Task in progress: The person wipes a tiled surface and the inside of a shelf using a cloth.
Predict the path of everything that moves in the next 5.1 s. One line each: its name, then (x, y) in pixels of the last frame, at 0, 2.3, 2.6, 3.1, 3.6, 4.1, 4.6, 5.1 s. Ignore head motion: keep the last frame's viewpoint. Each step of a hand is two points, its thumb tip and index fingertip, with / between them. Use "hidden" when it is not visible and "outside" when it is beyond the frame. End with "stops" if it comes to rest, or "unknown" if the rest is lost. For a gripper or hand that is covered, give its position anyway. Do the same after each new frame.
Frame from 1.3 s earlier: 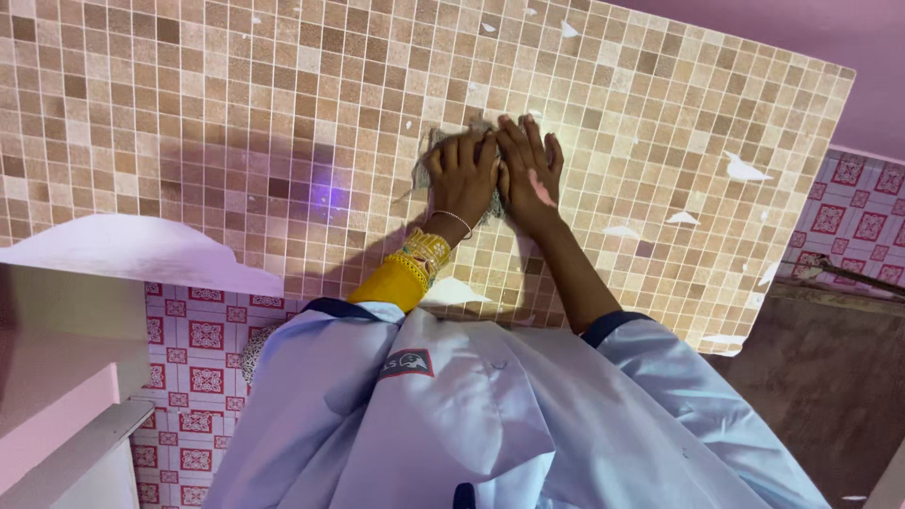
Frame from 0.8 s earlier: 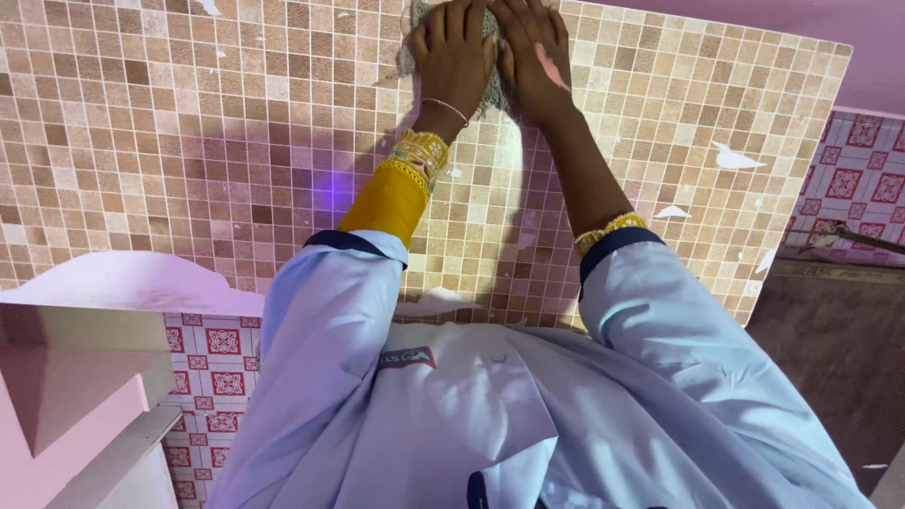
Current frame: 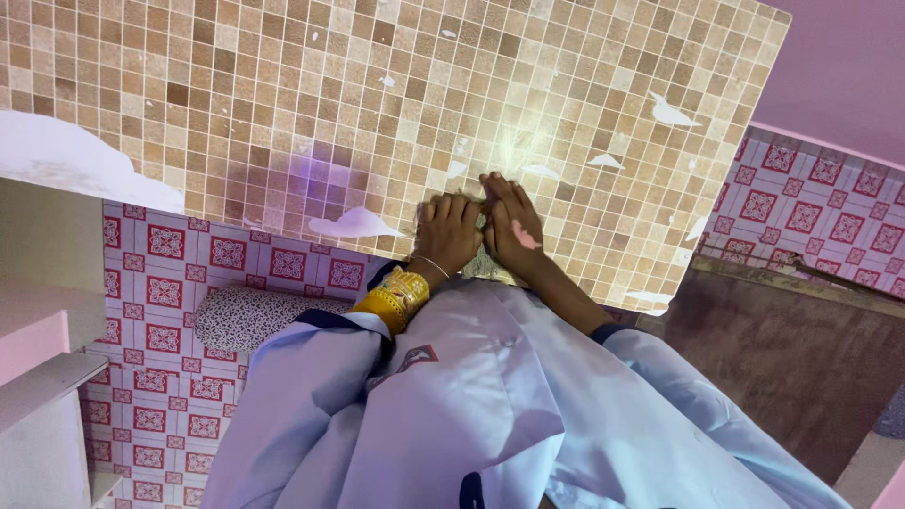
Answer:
grey-green woven cloth: (475, 235) (628, 106) (557, 249) (673, 141) (632, 205) (597, 261) (412, 194) (667, 267)
left hand: (478, 225)/(476, 204) (628, 111)/(652, 86) (563, 259)/(586, 233) (676, 146)/(694, 114) unknown
right hand: (493, 217)/(486, 192) (657, 113)/(667, 91) (579, 259)/(588, 234) (691, 138)/(687, 116) unknown

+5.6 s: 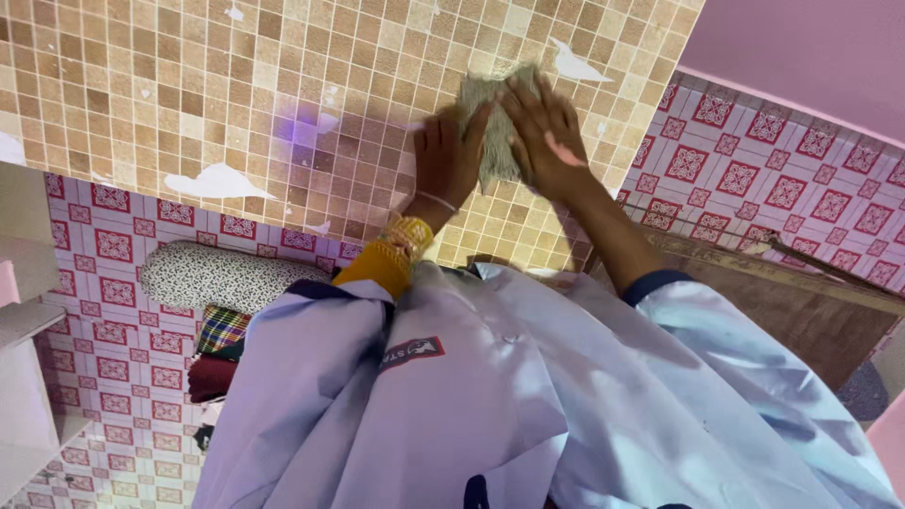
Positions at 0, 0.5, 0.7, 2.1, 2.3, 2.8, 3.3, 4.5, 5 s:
grey-green woven cloth: (498, 120) (504, 70) (485, 217) (248, 27) (286, 138) (275, 179) (35, 57) (131, 141) outside
left hand: (478, 138)/(488, 106) (496, 88)/(495, 45) (466, 245)/(472, 210) (225, 31)/(211, 2) (288, 166)/(274, 141) (281, 203)/(254, 184) (25, 74)/outside (138, 172)/(90, 138) outside
right hand: (510, 137)/(502, 94) (525, 80)/(516, 36) (504, 237)/(493, 198) (271, 21)/outside (318, 175)/(280, 117) (311, 214)/(281, 157) (85, 88)/(26, 14) (185, 168)/(125, 109) outside

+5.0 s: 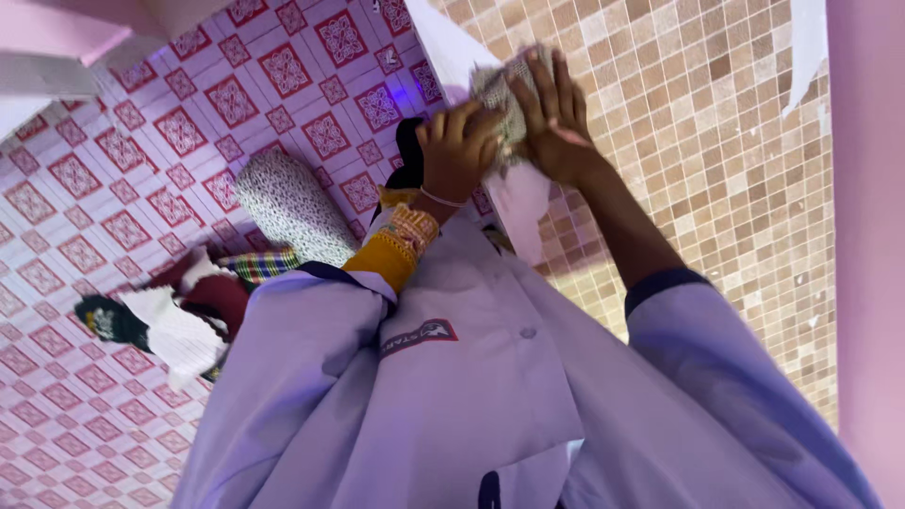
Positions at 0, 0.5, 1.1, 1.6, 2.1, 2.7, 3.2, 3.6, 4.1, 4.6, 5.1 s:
grey-green woven cloth: (509, 99) (492, 25) (519, 149) outside (506, 20) outside (555, 81) (510, 158) (659, 115) (709, 132) (550, 286)
left hand: (495, 133)/(499, 107) (479, 53)/(486, 18) (500, 169)/(509, 146) outside (481, 3)/outside outside (528, 84)/(563, 66) (482, 168)/(514, 158) (639, 124)/(678, 109) (695, 125)/(726, 114) (523, 283)/(549, 281)
right hand: (513, 147)/(513, 73) (499, 78)/(523, 9) (501, 193)/(531, 136) outside (463, 73)/(524, 8) outside (510, 114)/(579, 80) (474, 187)/(531, 163) (620, 142)/(679, 127) (676, 144)/(724, 135) (516, 291)/(567, 284)

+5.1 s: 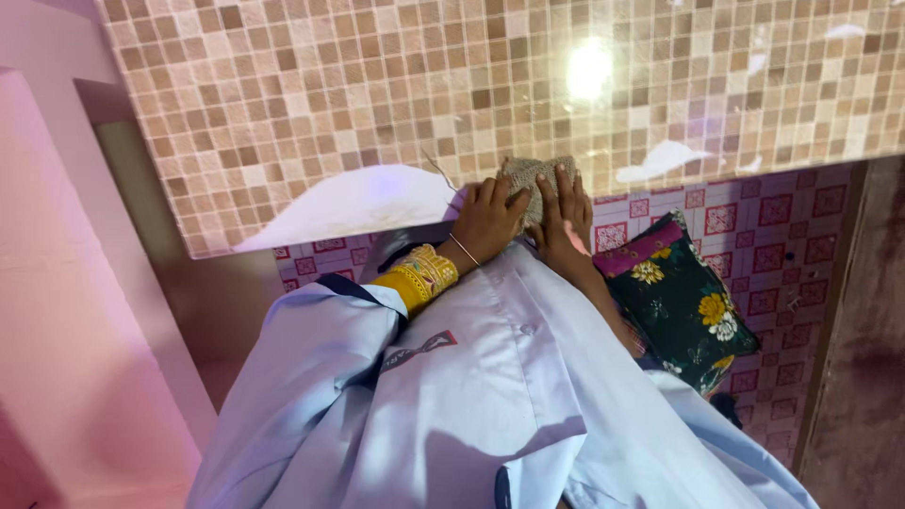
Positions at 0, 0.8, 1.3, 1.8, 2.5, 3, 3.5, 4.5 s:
grey-green woven cloth: (534, 191) outside outside (624, 148) outside (707, 111) outside outside
left hand: (520, 217)/(526, 192) outside outside (610, 174)/(613, 156) unknown
right hand: (528, 224)/(539, 173) outside outside (623, 185)/(624, 137) outside (706, 141)/(703, 82) outside outside

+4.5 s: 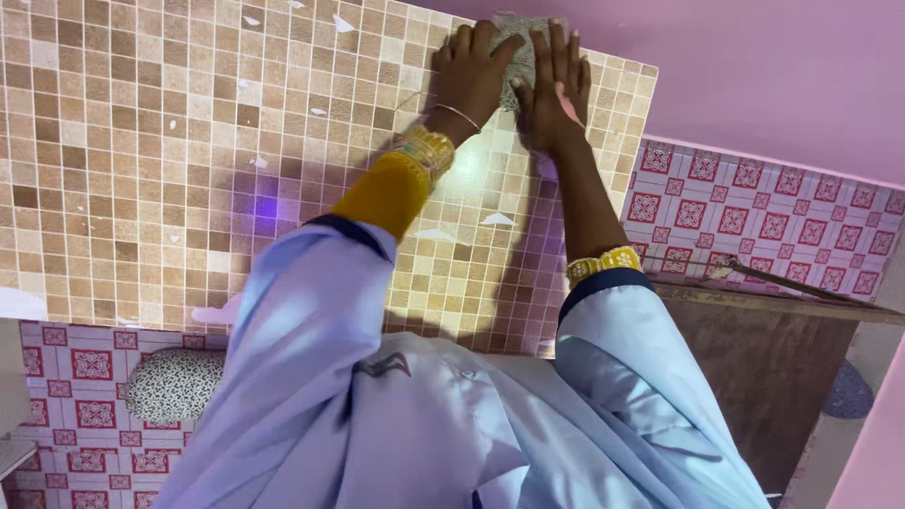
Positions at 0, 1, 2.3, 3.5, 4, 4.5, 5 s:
grey-green woven cloth: (522, 59) (334, 267) outside outside outside outside outside
left hand: (494, 72)/(518, 40) (326, 291)/(319, 262) outside outside outside outside outside
right hand: (517, 83)/(537, 31) (361, 275)/(331, 248) outside outside outside outside outside

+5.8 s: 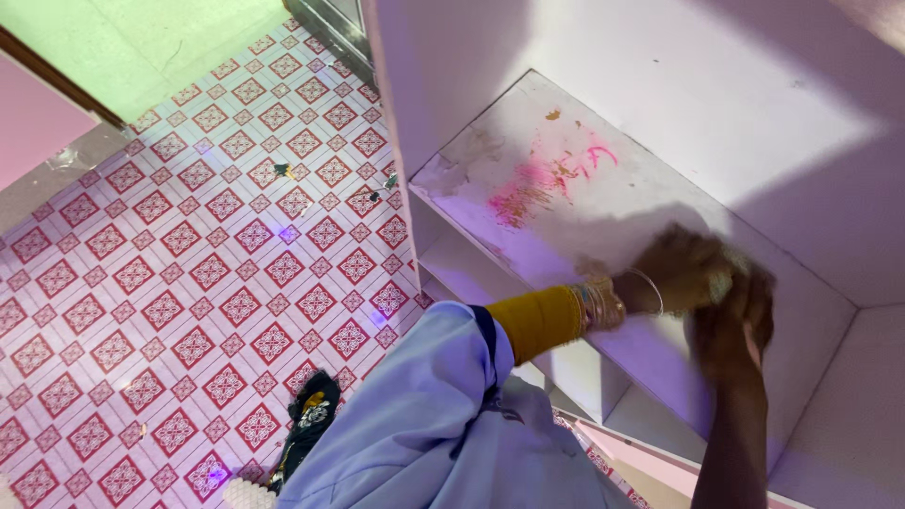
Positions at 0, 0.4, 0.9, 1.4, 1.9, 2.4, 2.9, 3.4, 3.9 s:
grey-green woven cloth: (723, 273) (565, 166) (677, 339) (658, 333) (519, 248) (696, 383) (502, 218) (640, 181) (662, 348)
left hand: (708, 292)/(725, 274) (567, 194)/(569, 160) (658, 378)/(677, 348) (628, 368)/(650, 344) (499, 274)/(522, 250) (659, 399)/(691, 388) (483, 245)/(495, 210) (620, 203)/(642, 172) (626, 362)/(662, 345)
right hand: (695, 303)/(740, 265) (573, 204)/(584, 159) (649, 387)/(692, 348) (624, 382)/(666, 343) (526, 291)/(541, 247) (663, 420)/(703, 385) (502, 261)/(514, 211) (626, 211)/(650, 168) (634, 376)/(678, 343)

